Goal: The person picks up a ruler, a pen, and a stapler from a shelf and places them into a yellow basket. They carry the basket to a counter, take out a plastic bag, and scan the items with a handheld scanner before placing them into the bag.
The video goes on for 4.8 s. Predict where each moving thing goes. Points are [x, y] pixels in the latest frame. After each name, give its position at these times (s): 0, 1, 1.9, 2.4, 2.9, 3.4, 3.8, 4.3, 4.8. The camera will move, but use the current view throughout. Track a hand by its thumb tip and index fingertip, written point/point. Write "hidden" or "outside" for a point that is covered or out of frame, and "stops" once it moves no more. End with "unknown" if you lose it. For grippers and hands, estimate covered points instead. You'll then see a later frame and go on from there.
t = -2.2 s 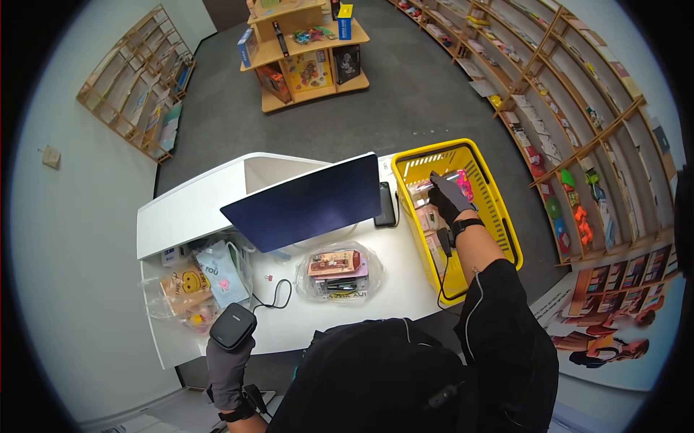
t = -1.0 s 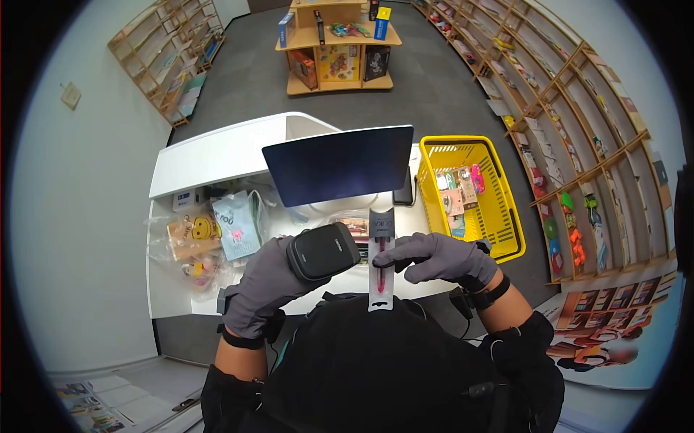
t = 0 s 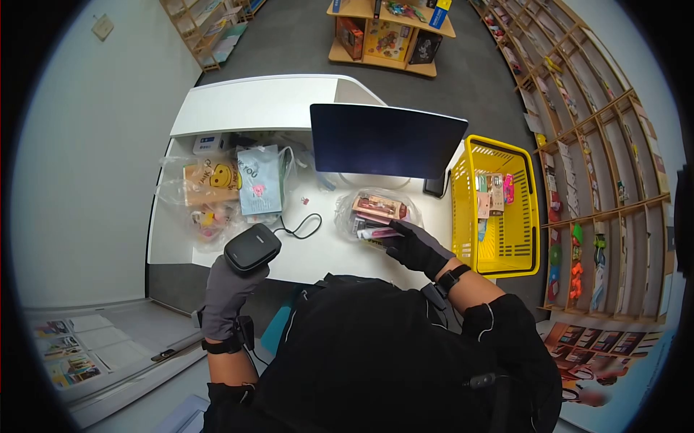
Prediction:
black handheld barcode scanner: [252, 248] [269, 226] [283, 224] [297, 217] [334, 199] [324, 194] [338, 199] [337, 187] [328, 183]
pink pen in slim package: [378, 232] [383, 242] [380, 247] [387, 249] [394, 213] [371, 213] [365, 216] [364, 204] [373, 203]
left hand: [264, 264]/[257, 252] [279, 244]/[273, 230] [291, 242]/[282, 239] [304, 237]/[303, 231] [340, 212]/[345, 220] [332, 206]/[334, 210] [343, 212]/[344, 219] [341, 201]/[349, 213] [335, 197]/[347, 208]
right hand: [395, 221]/[382, 225] [403, 221]/[392, 232] [399, 260]/[407, 258] [405, 267]/[407, 265] [412, 242]/[421, 238] [389, 236]/[394, 231] [379, 239]/[384, 232] [378, 219]/[379, 211] [395, 225]/[411, 231]

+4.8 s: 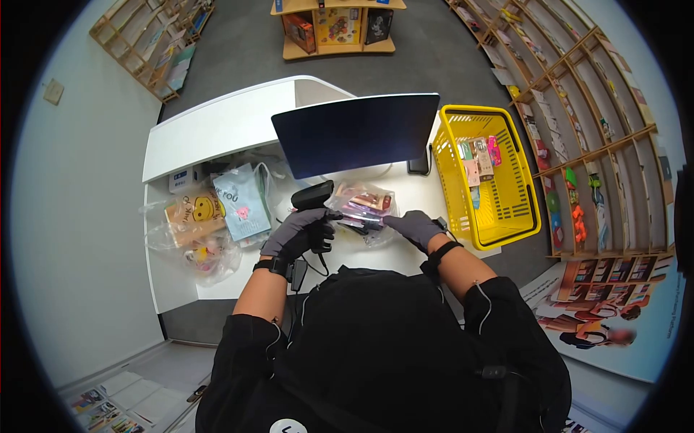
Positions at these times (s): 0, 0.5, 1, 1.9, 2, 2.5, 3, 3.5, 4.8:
black handheld barcode scanner: [312, 196] [315, 192] [298, 212] [242, 234] [243, 234] [254, 222] [266, 226] [324, 232] [328, 216]
small pink blister pack with white back: [472, 172] [472, 172] [472, 172] [455, 177] [457, 178] [467, 178] [452, 189] [387, 220] [357, 214]
left hand: [322, 210]/[337, 217] [324, 207]/[333, 213] [311, 231]/[313, 222] [265, 241]/[268, 243] [265, 240]/[268, 241] [276, 234]/[276, 230] [290, 246]/[289, 237] [338, 265]/[334, 249] [330, 237]/[340, 233]
right hand: [390, 220]/[407, 220] [418, 192]/[421, 204] [473, 152]/[473, 156] [468, 177]/[468, 164] [470, 179]/[470, 167] [475, 189]/[481, 181] [477, 201]/[477, 183] [416, 223]/[405, 216] [356, 231]/[364, 222]

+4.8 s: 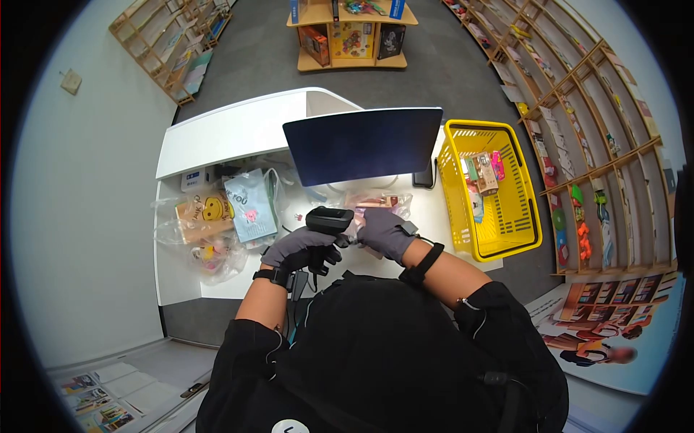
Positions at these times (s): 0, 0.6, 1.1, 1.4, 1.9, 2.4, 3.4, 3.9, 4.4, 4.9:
black handheld barcode scanner: [330, 220] [314, 215] [282, 224] [259, 234] [252, 236] [260, 231] [329, 248] [312, 235] [295, 243] [297, 245]
long beige blister pack with white printed back: [486, 172] [486, 172] [486, 172] [486, 172] [480, 166] [503, 177] [406, 229] [413, 222] [365, 217] [366, 208]
left hand: [330, 239]/[341, 237] [317, 235]/[328, 236] [294, 244]/[295, 231] [278, 248]/[274, 238] [272, 248]/[270, 243] [277, 246]/[273, 234] [333, 278]/[330, 252] [320, 265]/[316, 251] [305, 265]/[301, 261] [307, 268]/[302, 260]
right hand: [357, 236]/[365, 229] [369, 217]/[367, 209] [466, 173]/[466, 164] [482, 179]/[488, 175] [479, 188]/[480, 185] [515, 198]/[511, 198] [448, 233]/[440, 224] [446, 228]/[437, 217] [383, 223]/[380, 220] [388, 218]/[387, 214]

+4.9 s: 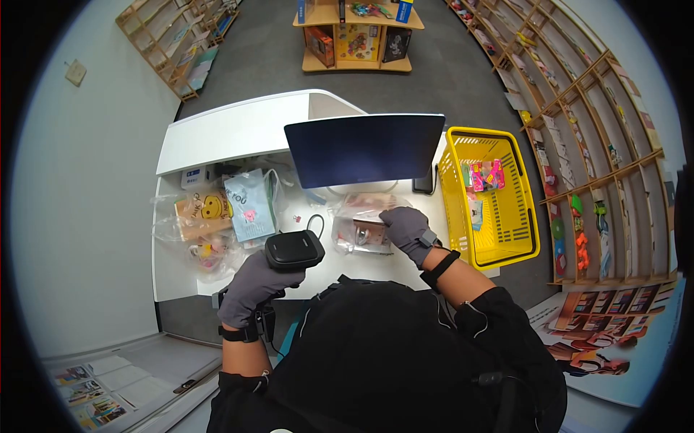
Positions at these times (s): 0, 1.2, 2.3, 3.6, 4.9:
black handheld barcode scanner: [294, 250] [284, 227] [285, 221] [342, 254] [264, 268]
small green box: [467, 175] [467, 175] [469, 176] [394, 248] [366, 221]
left hand: [303, 272]/[299, 265] [298, 254]/[294, 239] [299, 247]/[295, 233] [346, 288]/[346, 259] [277, 291]/[273, 278]
right hand: [386, 224]/[385, 220] [484, 179]/[492, 170] [468, 189]/[476, 187] [401, 256]/[381, 251] [369, 225]/[375, 220]

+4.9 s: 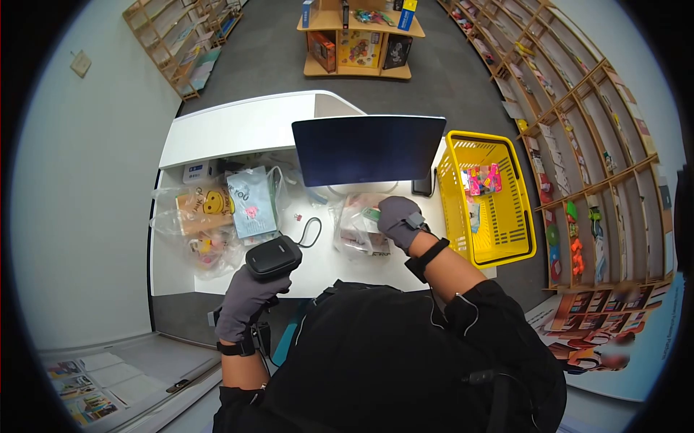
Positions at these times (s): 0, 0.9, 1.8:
black handheld barcode scanner: [273, 258] [291, 224] [289, 242]
small green box: [373, 214] [404, 192] [404, 192]
left hand: [287, 281]/[282, 269] [311, 247]/[302, 235] [311, 261]/[300, 251]
right hand: [376, 218]/[381, 214] [465, 184]/[470, 175] [460, 177]/[462, 170]

